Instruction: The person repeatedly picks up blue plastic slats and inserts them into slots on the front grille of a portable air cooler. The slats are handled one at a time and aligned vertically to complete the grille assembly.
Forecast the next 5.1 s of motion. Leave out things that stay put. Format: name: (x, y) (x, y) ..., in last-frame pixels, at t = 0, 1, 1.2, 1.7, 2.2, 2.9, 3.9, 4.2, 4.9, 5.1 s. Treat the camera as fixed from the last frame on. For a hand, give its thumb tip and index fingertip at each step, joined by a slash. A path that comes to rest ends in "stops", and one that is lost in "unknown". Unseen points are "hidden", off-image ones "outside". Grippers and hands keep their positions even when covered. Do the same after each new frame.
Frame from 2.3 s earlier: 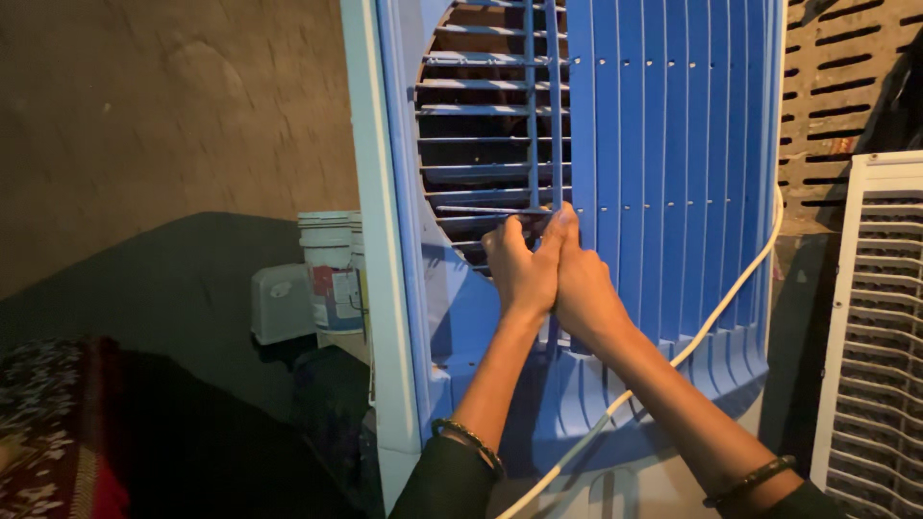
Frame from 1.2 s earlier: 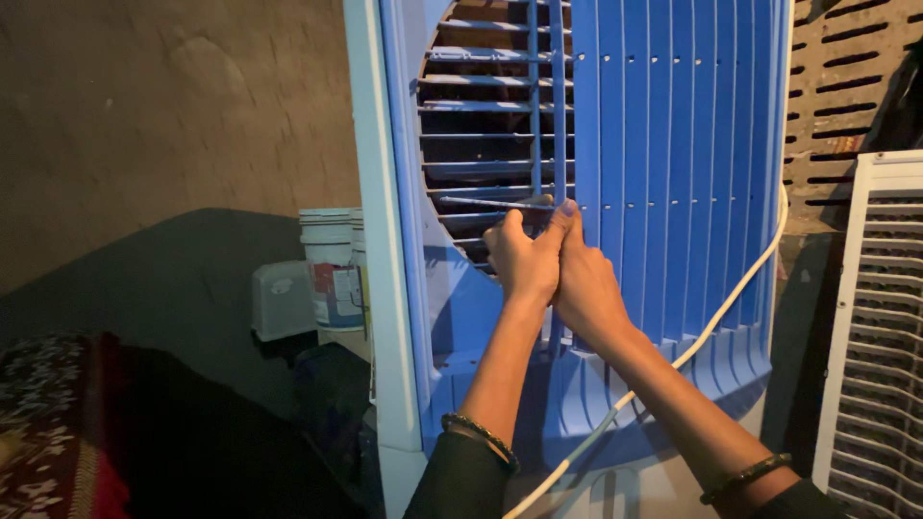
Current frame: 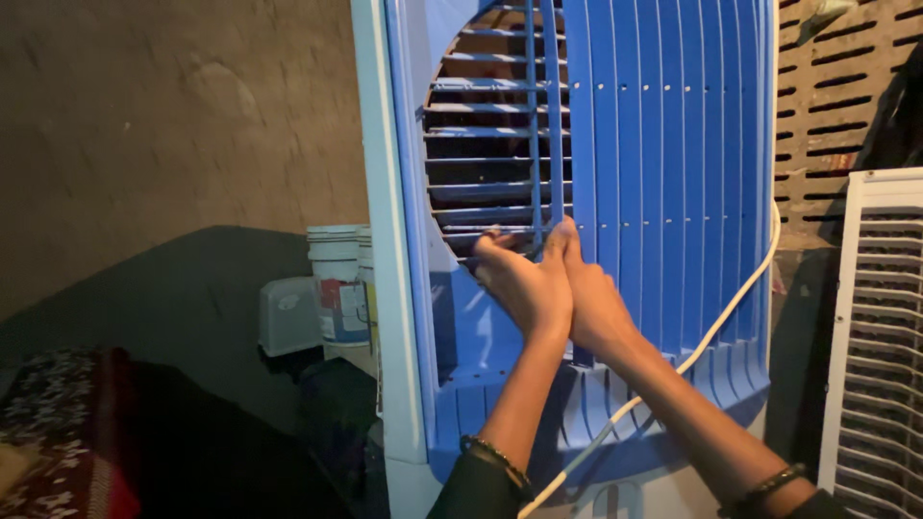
blue plastic slat: (557, 166) (567, 141) (566, 139) (567, 139) (561, 144) (563, 142) (561, 143) (564, 151) stops
left hand: (570, 223)/(504, 233) (585, 44)/(567, 68) (583, 45)/(568, 75) (554, 55)/(552, 77) (568, 71)/(551, 78) (577, 63)/(562, 79) (589, 61)/(560, 92) (573, 109)/(552, 114) (637, 226)/(639, 180) (677, 246)/(673, 202)
right hand: (547, 274)/(571, 221) (580, 120)/(585, 71) (576, 122)/(583, 71) (579, 126)/(585, 61) (572, 125)/(577, 112) (573, 125)/(580, 112) (576, 135)/(579, 114) (577, 176)/(580, 132) (655, 265)/(659, 202) (689, 291)/(695, 225)

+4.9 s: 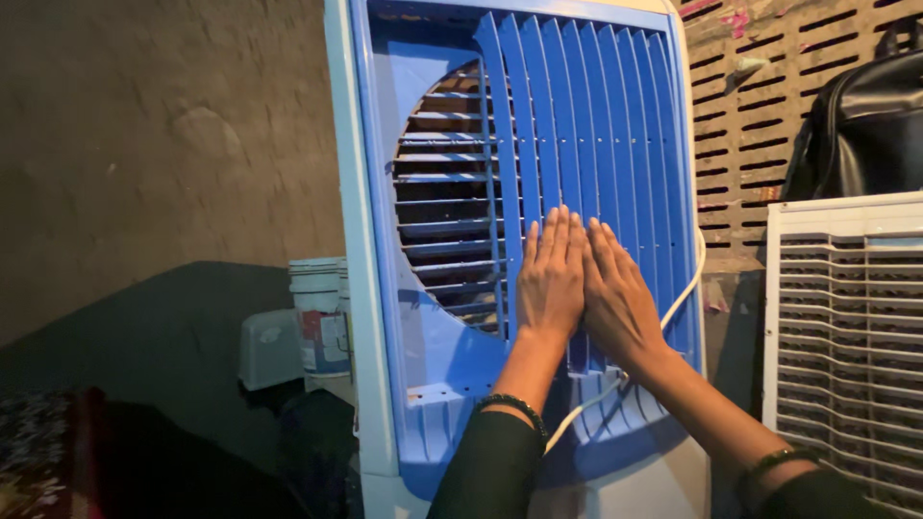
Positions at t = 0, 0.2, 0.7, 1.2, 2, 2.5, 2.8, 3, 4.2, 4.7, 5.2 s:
blue plastic slat: hidden hidden hidden hidden outside outside outside outside outside outside (749, 433)
left hand: (574, 253)/(572, 213) (609, 269)/(602, 231) (668, 327)/(663, 294) (716, 396)/(712, 357) outside outside outside outside outside outside (721, 369)/(704, 342)
right hand: (590, 286)/(588, 232) (620, 307)/(619, 250) (677, 367)/(681, 312) (726, 420)/(724, 372) outside outside outside outside outside (824, 518)/outside (739, 358)/(748, 355)

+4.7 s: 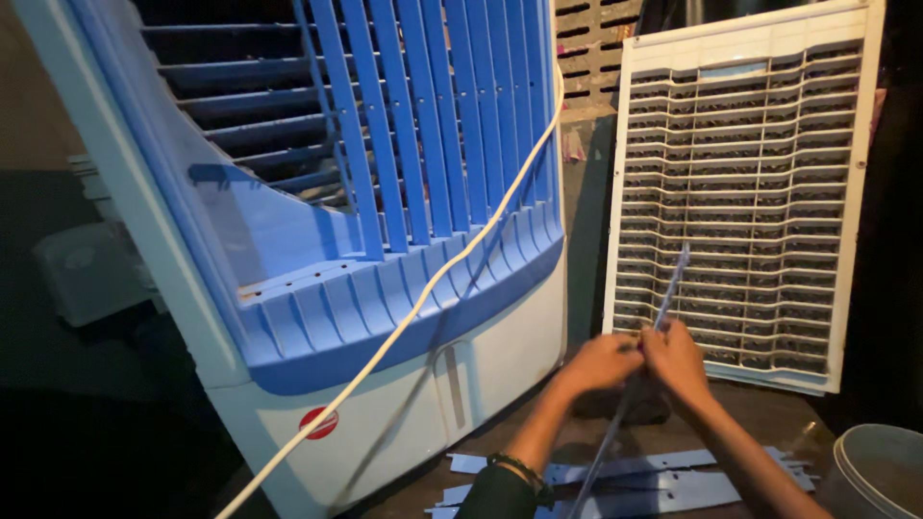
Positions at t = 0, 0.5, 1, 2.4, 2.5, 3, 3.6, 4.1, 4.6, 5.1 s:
blue plastic slat: (635, 382) (592, 272) (534, 198) (313, 33) (310, 33) (286, 21) (256, 17) outside outside outside
left hand: (638, 357)/(638, 356) (571, 214)/(557, 188) (506, 94)/(489, 40) outside outside outside outside outside outside (295, 74)/(309, 67)
right hand: (650, 331)/(656, 333) (589, 201)/(598, 197) (511, 100)/(530, 105) outside outside outside outside outside outside outside

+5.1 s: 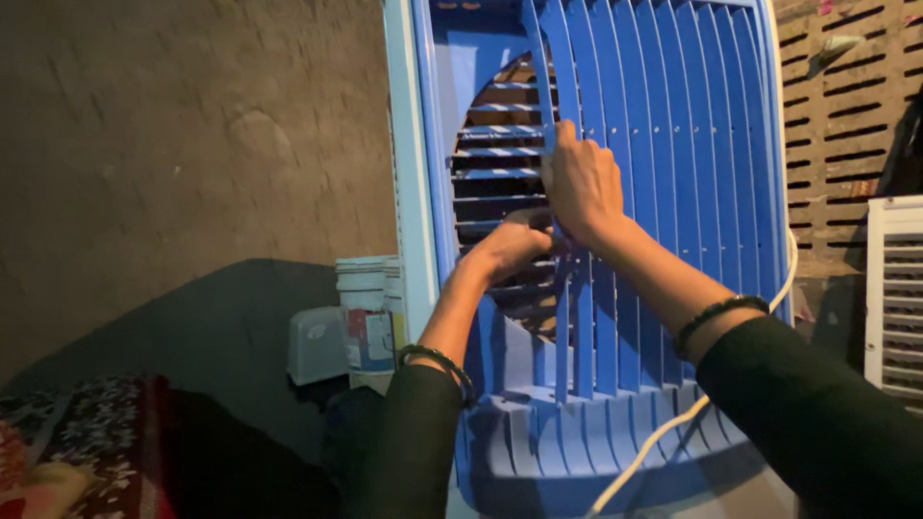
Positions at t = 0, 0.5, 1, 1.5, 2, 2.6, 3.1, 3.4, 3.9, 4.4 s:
blue plastic slat: (557, 195) (547, 195) (541, 202) (541, 197) (542, 198) (543, 199) (537, 197) (538, 196) (513, 198) (515, 196)
left hand: (558, 245)/(565, 238) (556, 247)/(558, 245) (560, 246)/(556, 245) (563, 238)/(554, 248) (567, 233)/(551, 256) (569, 225)/(549, 254) (556, 217)/(542, 251) (554, 216)/(542, 249) (531, 218)/(542, 243) (542, 210)/(548, 254)
right hand: (549, 155)/(563, 136) (533, 211)/(573, 201) (533, 289)/(573, 274) (540, 324)/(553, 319) (544, 325)/(550, 312) (540, 320)/(546, 314) (533, 316)/(540, 315) (532, 314)/(539, 319) (530, 323)/(544, 316) (536, 316)/(542, 314)

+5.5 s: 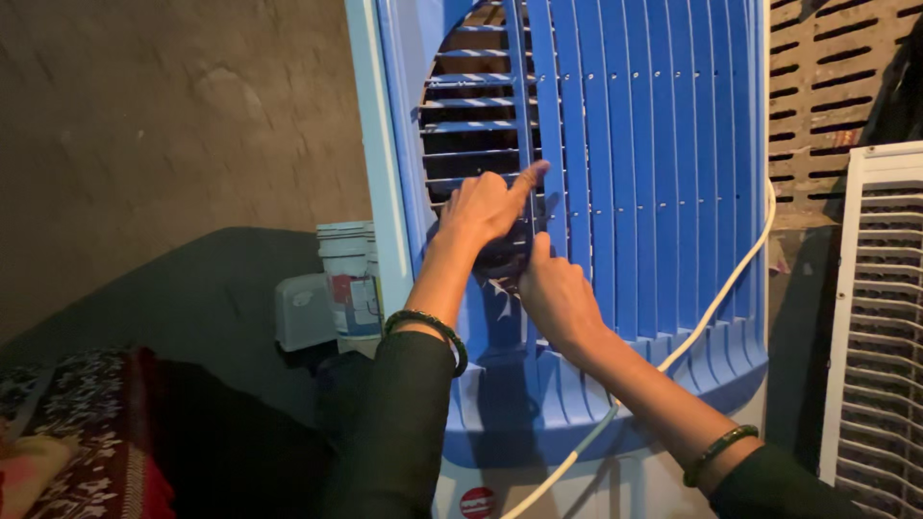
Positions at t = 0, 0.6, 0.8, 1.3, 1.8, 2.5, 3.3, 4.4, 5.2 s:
blue plastic slat: (525, 147) (525, 145) (527, 144) (521, 142) (525, 139) (524, 130) (523, 124) (524, 138) (531, 147)
left hand: (546, 165)/(504, 206) (558, 200)/(501, 214) (558, 199)/(502, 214) (542, 136)/(506, 180) (544, 59)/(518, 112) (552, 47)/(515, 69) (551, 43)/(512, 64) (557, 62)/(510, 80) (552, 157)/(536, 110)
right hand: (529, 265)/(543, 252) (531, 273)/(542, 254) (534, 274)/(543, 252) (528, 171)/(547, 167) (530, 134)/(545, 119) (534, 129)/(541, 121) (534, 121)/(541, 115) (535, 136)/(542, 132) (578, 214)/(577, 195)

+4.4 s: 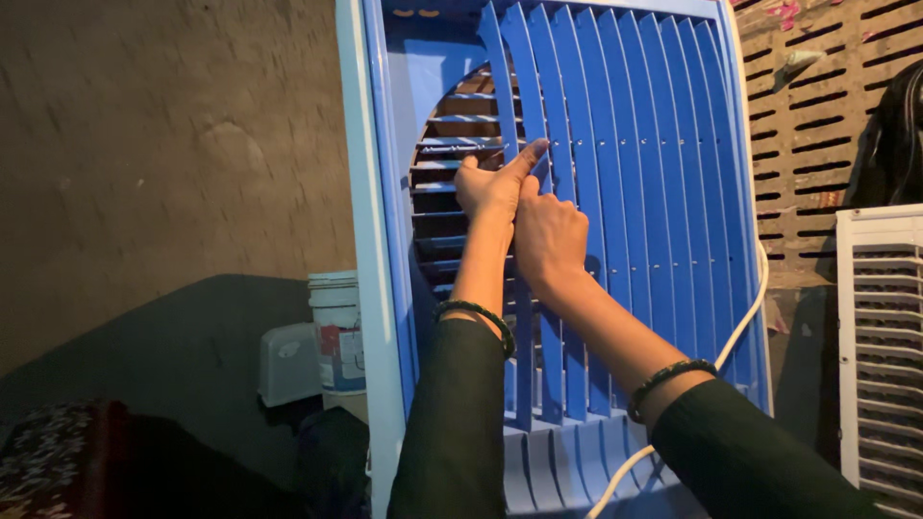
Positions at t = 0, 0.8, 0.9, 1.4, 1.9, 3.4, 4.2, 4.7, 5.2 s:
left hand: (545, 141)/(502, 155) (543, 225)/(527, 183) (552, 239)/(538, 195) (631, 301)/(620, 262) (726, 381)/(715, 336) outside outside outside outside/(827, 516)
right hand: (527, 205)/(533, 201) (570, 278)/(569, 259) (577, 279)/(577, 248) (653, 358)/(644, 296) (744, 432)/(748, 365) outside outside outside outside

